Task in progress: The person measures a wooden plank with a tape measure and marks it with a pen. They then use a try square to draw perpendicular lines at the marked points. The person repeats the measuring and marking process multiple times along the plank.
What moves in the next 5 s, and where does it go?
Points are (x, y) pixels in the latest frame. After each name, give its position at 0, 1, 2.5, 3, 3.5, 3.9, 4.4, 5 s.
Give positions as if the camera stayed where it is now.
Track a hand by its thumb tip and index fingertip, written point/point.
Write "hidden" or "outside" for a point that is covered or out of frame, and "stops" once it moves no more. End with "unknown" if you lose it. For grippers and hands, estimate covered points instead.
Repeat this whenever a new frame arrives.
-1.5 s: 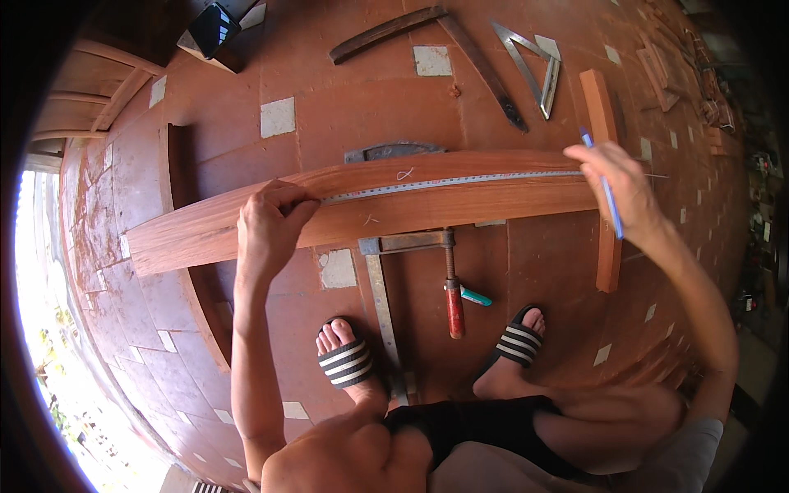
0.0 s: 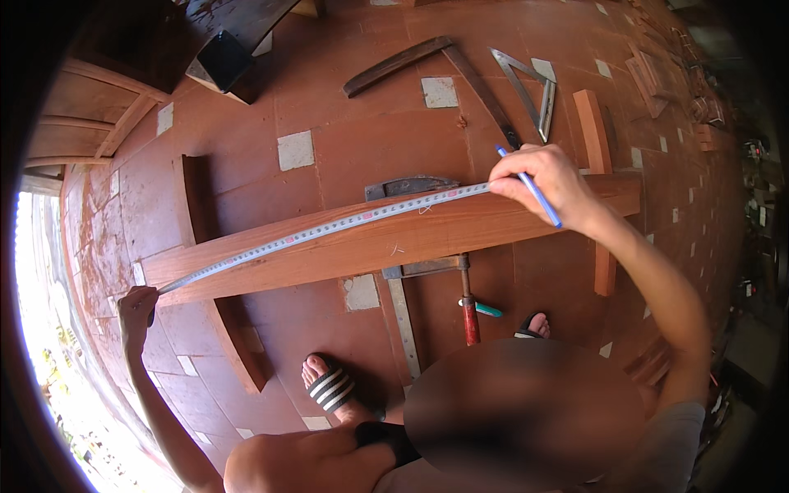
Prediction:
tape measure: (150, 302) (140, 290) (162, 268) (169, 264) (145, 287) (153, 288) (144, 288) (140, 289)
blue pen: (530, 187) (492, 215) (524, 206) (527, 205) (495, 216) (476, 224) (492, 228) (465, 244)
left hand: (153, 296)/(155, 293) (154, 275)/(154, 271) (160, 272)/(160, 265) (161, 271)/(159, 264) (157, 274)/(157, 269) (147, 278)/(148, 274) (140, 283)/(140, 280) (137, 285)/(139, 282)
right hand: (493, 183)/(498, 182) (467, 205)/(473, 203) (498, 193)/(506, 190) (501, 193)/(510, 193) (464, 207)/(471, 204) (448, 215)/(456, 213) (461, 204)/(457, 180) (432, 235)/(429, 226)

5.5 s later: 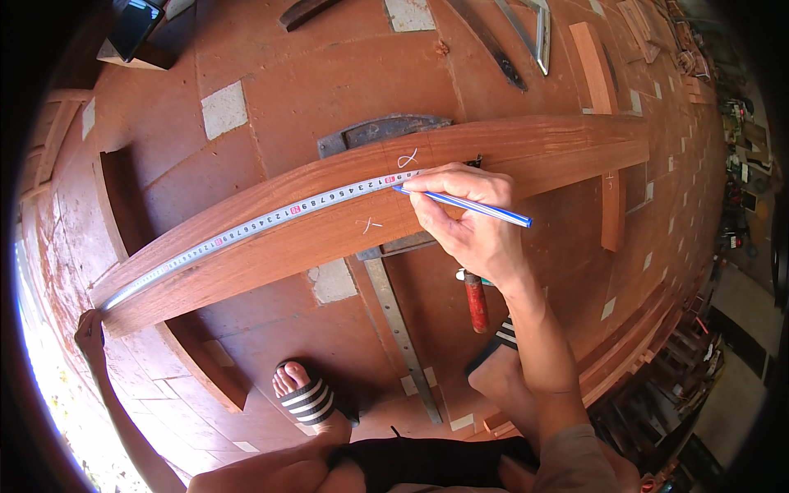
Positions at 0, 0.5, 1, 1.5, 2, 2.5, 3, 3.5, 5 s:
tape measure: (99, 320) (100, 321) (100, 320) (99, 321) (95, 327) (99, 296) (139, 215) (171, 183) hidden
blue pen: (464, 205) (463, 205) (463, 206) (461, 205) (590, 216) (548, 210) (549, 213) (559, 211) (407, 319)
dark L-shaped try square: (456, 6) (456, 6) (456, 6) (456, 6) (456, 6) (456, 6) (456, 6) (456, 6) (363, 131)
left hand: (96, 315)/(97, 311) (95, 315)/(96, 311) (93, 314)/(94, 309) (94, 314)/(95, 309) (88, 306)/(90, 306) (97, 271)/(102, 275) (156, 210)/(152, 209) (184, 181)/(179, 176) (272, 158)/(266, 132)
right hand: (419, 198)/(410, 184) (419, 198)/(410, 184) (419, 200)/(410, 184) (418, 199)/(411, 184) (560, 192)/(551, 177) (514, 189)/(518, 180) (517, 185)/(513, 187) (532, 178)/(527, 187) (380, 301)/(405, 277)

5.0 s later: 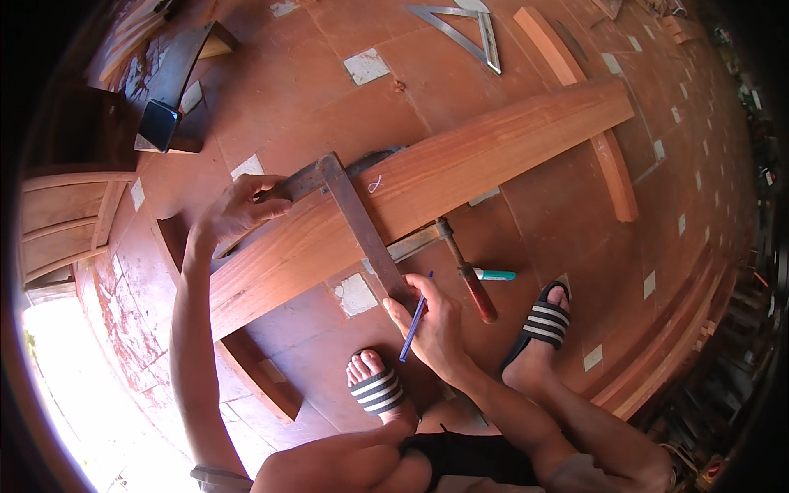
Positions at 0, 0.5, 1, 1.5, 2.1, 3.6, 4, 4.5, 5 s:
blue pen: (415, 317) (418, 317) (417, 318) (436, 229) (418, 223) (430, 235) (502, 248) stops
dark L-shaped try square: (334, 174) (337, 179) (336, 180) (334, 179) (340, 181) (337, 187) (357, 168) stops
left hand: (288, 206)/(283, 188) (284, 212)/(277, 191) (285, 215)/(282, 196) (284, 213)/(278, 191) (293, 216)/(291, 196) (291, 220)/(289, 199) (313, 199)/(314, 188) stops
right hand: (388, 303)/(409, 281) (394, 302)/(411, 277) (391, 302)/(409, 277) (403, 210)/(399, 205) (384, 213)/(388, 208) (399, 224)/(401, 215) (472, 231)/(471, 227) stops

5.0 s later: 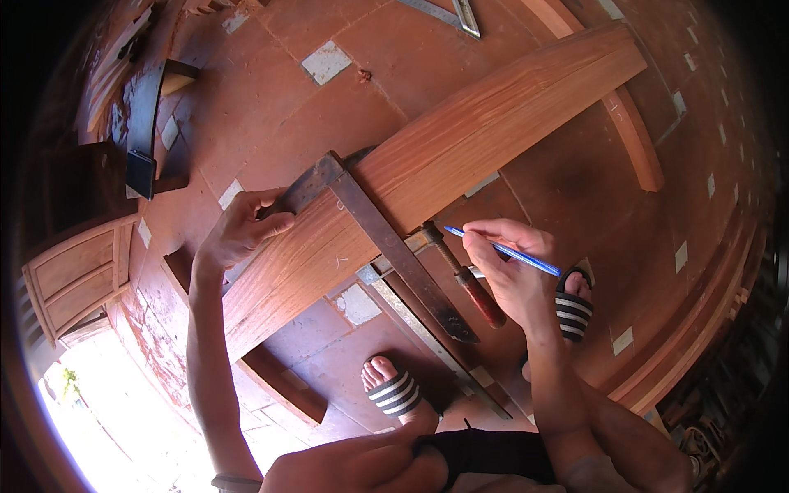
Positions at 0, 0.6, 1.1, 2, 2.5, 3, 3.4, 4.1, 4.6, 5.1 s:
tape measure: hidden hidden hidden (222, 275) (229, 255) (180, 295) (208, 394) (263, 435) (247, 421) (219, 380)
blue pen: (502, 250) (418, 223) (421, 223) (466, 117) (461, 81) hidden hidden hidden (98, 441) outside
dark L-shaped try square: (337, 173) (339, 172) (342, 172) (315, 29) (343, 34) (331, 35) stops
left hand: (290, 222)/(295, 199) (293, 221)/(295, 200) (294, 222)/(294, 203) (227, 169)/(204, 151) (244, 251)/(233, 236) (188, 271)/(187, 263) (204, 384)/(207, 376) (257, 432)/(255, 426) (245, 411)/(247, 403) (225, 362)/(239, 343)
right hand: (466, 236)/(465, 231) (386, 209)/(391, 197) (390, 213)/(393, 205) (430, 117)/(449, 87) (436, 87)/(447, 59) unknown

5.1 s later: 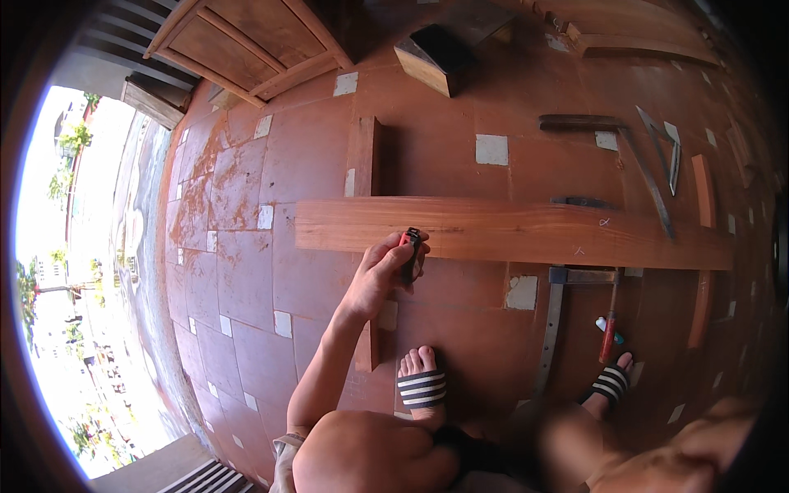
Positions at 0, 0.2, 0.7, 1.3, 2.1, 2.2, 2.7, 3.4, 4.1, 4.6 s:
tape measure: (412, 251) (427, 261) (331, 233) (304, 227) (322, 219) (323, 219) (304, 217) (290, 221) (289, 219) (319, 216)
blue pen: (697, 288) (661, 327) (545, 250) (632, 242) (627, 239) (627, 240) (636, 234) (654, 234) (644, 237) (630, 241)
left hand: (408, 244)/(424, 241) (430, 264)/(440, 254) (344, 236)/(340, 228) (269, 221)/(273, 219) (266, 218)/(269, 218) (266, 219)/(269, 218) (285, 222)/(288, 219) (305, 219)/(305, 213) (297, 221)/(297, 216) (268, 221)/(269, 222)
right hand: (690, 475)/(715, 433) (627, 335)/(633, 299) (516, 256)/(522, 248) (612, 237)/(615, 233) (610, 232)/(612, 227) (610, 231)/(613, 226) (616, 230)/(621, 226) (639, 232)/(643, 232) (624, 236)/(630, 231) (610, 234)/(616, 232)

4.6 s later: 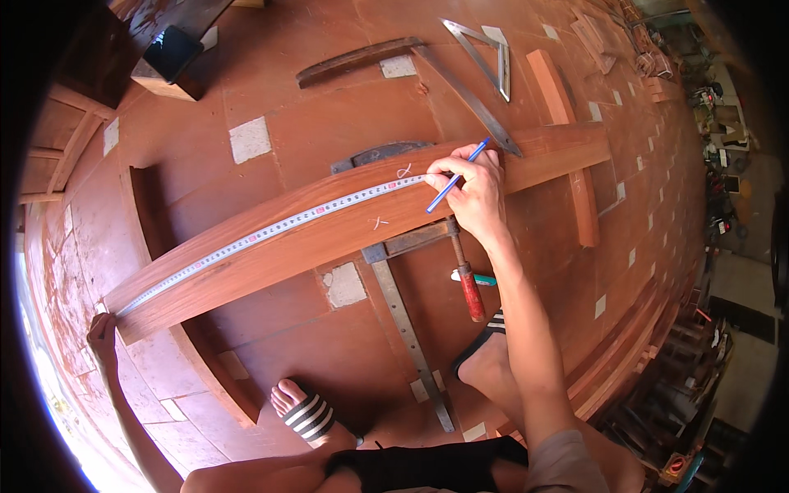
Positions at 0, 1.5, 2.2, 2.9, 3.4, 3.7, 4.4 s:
blue pen: (457, 176) (279, 240) (274, 246) (288, 239) (288, 239) (288, 241) (271, 249)
right hand: (427, 178)/(434, 173) (243, 249)/(246, 242) (243, 253)/(243, 246) (260, 248)/(252, 239) (263, 249)/(254, 241) (263, 250)/(253, 241) (244, 257)/(237, 246)

